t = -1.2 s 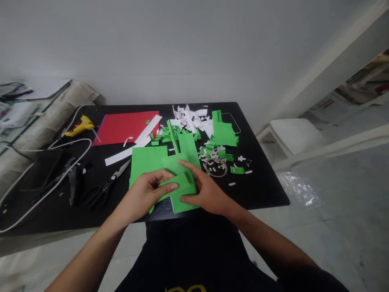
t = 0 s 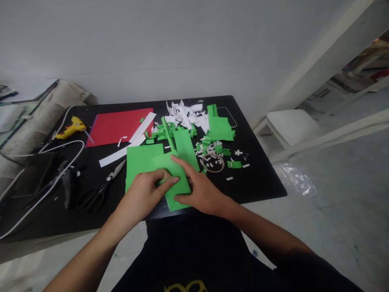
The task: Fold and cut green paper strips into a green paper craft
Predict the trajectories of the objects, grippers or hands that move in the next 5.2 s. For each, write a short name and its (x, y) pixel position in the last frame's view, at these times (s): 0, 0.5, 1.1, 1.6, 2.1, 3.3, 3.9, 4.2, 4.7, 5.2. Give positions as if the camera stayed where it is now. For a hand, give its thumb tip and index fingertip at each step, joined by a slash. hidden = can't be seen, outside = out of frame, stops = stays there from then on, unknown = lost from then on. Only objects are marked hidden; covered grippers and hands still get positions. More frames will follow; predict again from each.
folded green and white paper craft: (173, 180) (171, 181) (174, 180) (176, 185) (175, 185) (191, 186) (177, 178) (181, 180) stops
short green paper strip: (170, 182) (169, 183) (163, 181) hidden hidden (180, 192) (159, 182) (165, 188) (165, 190) (160, 185)
left hand: (178, 178)/(165, 192) (178, 178)/(165, 190) (177, 174)/(155, 177) (174, 173)/(159, 162) (171, 172)/(156, 160) (185, 181)/(178, 188) (173, 175)/(168, 181) (181, 181)/(176, 187) (179, 183)/(175, 187) (173, 177)/(164, 178)
right hand: (178, 198)/(170, 156) (178, 198)/(169, 157) (176, 199)/(173, 155) (184, 171)/(183, 151) (178, 188)/(184, 188) (181, 168)/(183, 187) (182, 195)/(177, 189) (178, 175)/(178, 158) (183, 154)/(182, 160) (181, 172)/(181, 176)

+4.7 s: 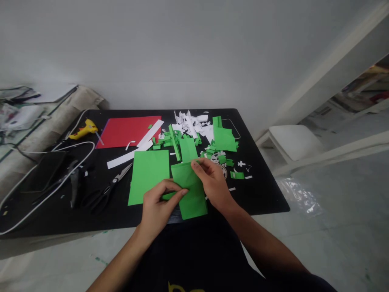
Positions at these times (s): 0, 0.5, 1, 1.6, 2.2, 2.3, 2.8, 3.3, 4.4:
folded green and white paper craft: (189, 190) (187, 187) (187, 187) (188, 189) (189, 192) (189, 192) (192, 190) (194, 183) (198, 167)
short green paper strip: (170, 195) (166, 191) (168, 190) (169, 195) (170, 197) (169, 197) (171, 193) (177, 185) (180, 161)
black-handled scissors: (112, 185) (112, 185) (112, 185) (112, 185) (112, 185) (112, 185) (112, 185) (112, 185) (113, 176)
left hand: (184, 189)/(180, 193) (178, 184)/(169, 184) (176, 185)/(167, 182) (175, 187)/(170, 192) (174, 189)/(168, 193) (174, 188)/(168, 193) (177, 185)/(171, 190) (138, 180)/(135, 184) (107, 197)/(103, 195)
right hand: (191, 161)/(189, 167) (188, 179)/(186, 183) (185, 190)/(187, 177) (188, 189)/(193, 164) (187, 209)/(188, 161) (188, 210)/(190, 160) (193, 190)/(194, 158) (194, 183)/(196, 156) (200, 165)/(211, 140)

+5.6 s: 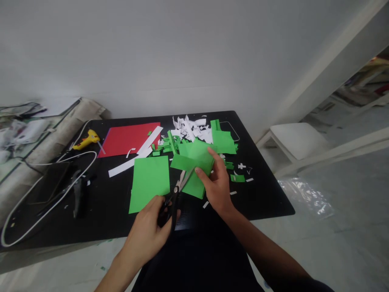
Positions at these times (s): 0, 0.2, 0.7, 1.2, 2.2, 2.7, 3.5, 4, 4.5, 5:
folded green and white paper craft: (197, 169) (197, 169) (195, 170) (198, 171) (197, 172) (195, 172) (195, 172) (194, 181) (191, 192) (184, 200)
short green paper strip: (182, 163) (183, 165) (178, 173) (184, 168) (182, 166) (181, 166) (180, 166) (183, 174) stops
black-handled scissors: (176, 192) (178, 193) (178, 191) (181, 194) (182, 192) (181, 192) (180, 192) (152, 181) (141, 183) (142, 185)
left hand: (177, 209)/(168, 216) (177, 212)/(169, 217) (179, 211)/(169, 220) (180, 213)/(171, 221) (180, 211)/(173, 221) (179, 210)/(172, 220) (178, 210)/(172, 221) (157, 197)/(149, 208) (138, 197)/(132, 196) (179, 197)/(176, 194)
right hand: (197, 168)/(207, 148) (197, 168)/(206, 149) (205, 169)/(205, 149) (201, 166)/(206, 152) (200, 166)/(204, 155) (200, 167)/(204, 155) (200, 167)/(203, 155) (198, 173)/(200, 161) (191, 186)/(195, 166) (185, 195)/(186, 172)

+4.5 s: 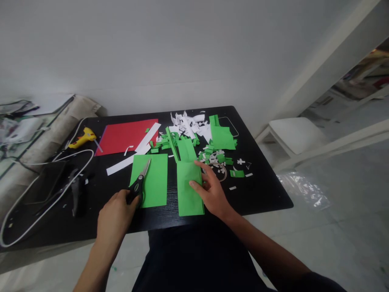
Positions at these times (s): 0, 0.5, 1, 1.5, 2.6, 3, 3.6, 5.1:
folded green and white paper craft: (190, 188) (183, 197) (182, 194) (185, 203) (180, 199) (175, 196) (172, 193) (178, 193)
short green paper strip: (182, 170) (182, 170) (182, 170) (182, 170) (187, 175) (189, 177) (190, 170) (186, 172)
left hand: (138, 195)/(131, 194) (178, 193)/(176, 190) (181, 190)/(177, 189) (184, 199)/(181, 200) (181, 192)/(178, 189) (175, 188)/(165, 182) (169, 186)/(161, 181) (176, 189)/(182, 182)
right hand: (190, 182)/(194, 162) (184, 192)/(185, 168) (185, 190)/(189, 194) (187, 181)/(188, 184) (183, 191)/(185, 186) (190, 180)/(190, 174) (198, 166)/(192, 159) (183, 195)/(179, 187)

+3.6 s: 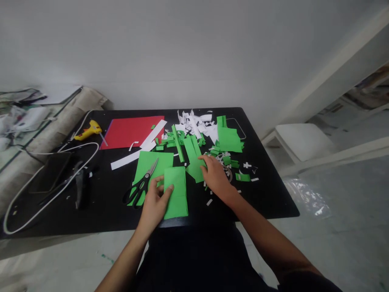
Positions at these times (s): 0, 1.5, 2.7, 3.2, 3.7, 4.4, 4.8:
folded green and white paper craft: (176, 192) (182, 193) stops
left hand: (174, 185)/(166, 179) (180, 189)/(186, 182) (179, 202)/(185, 196) (178, 203)/(185, 197) (179, 205)/(185, 197) (180, 205)/(184, 195) (178, 205)/(180, 193)
right hand: (203, 166)/(197, 159) (186, 195)/(183, 187) (188, 201)/(181, 198) (187, 203)/(182, 199) (187, 203)/(183, 199) (188, 203)/(186, 197) (190, 203)/(185, 193)

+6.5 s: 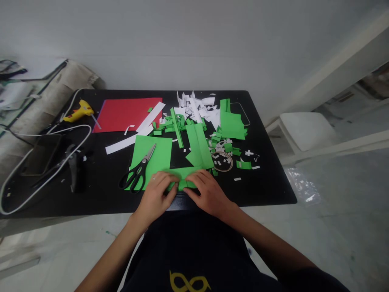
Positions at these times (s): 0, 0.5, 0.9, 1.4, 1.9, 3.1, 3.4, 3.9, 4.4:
folded green and white paper craft: (182, 179) (179, 180) (178, 181) (180, 181) (187, 188) stops
long green paper piece: (198, 147) (198, 147) (197, 146) (216, 136) (220, 135) (202, 160) (200, 167) (198, 163) (196, 163)
left hand: (177, 184)/(180, 183) (178, 193)/(179, 180) (166, 183)/(169, 173) (160, 178)/(164, 173) (160, 177)/(164, 172) (198, 163)/(184, 175) (197, 164)/(182, 177) (196, 164)/(181, 179) (191, 163)/(179, 178)
right hand: (185, 188)/(183, 183) (203, 157)/(204, 153) (208, 152)/(206, 144) (227, 140)/(226, 138) (227, 144)/(226, 141) (203, 166)/(202, 164) (203, 166)/(203, 172) (201, 165)/(204, 176) (203, 163)/(209, 177)

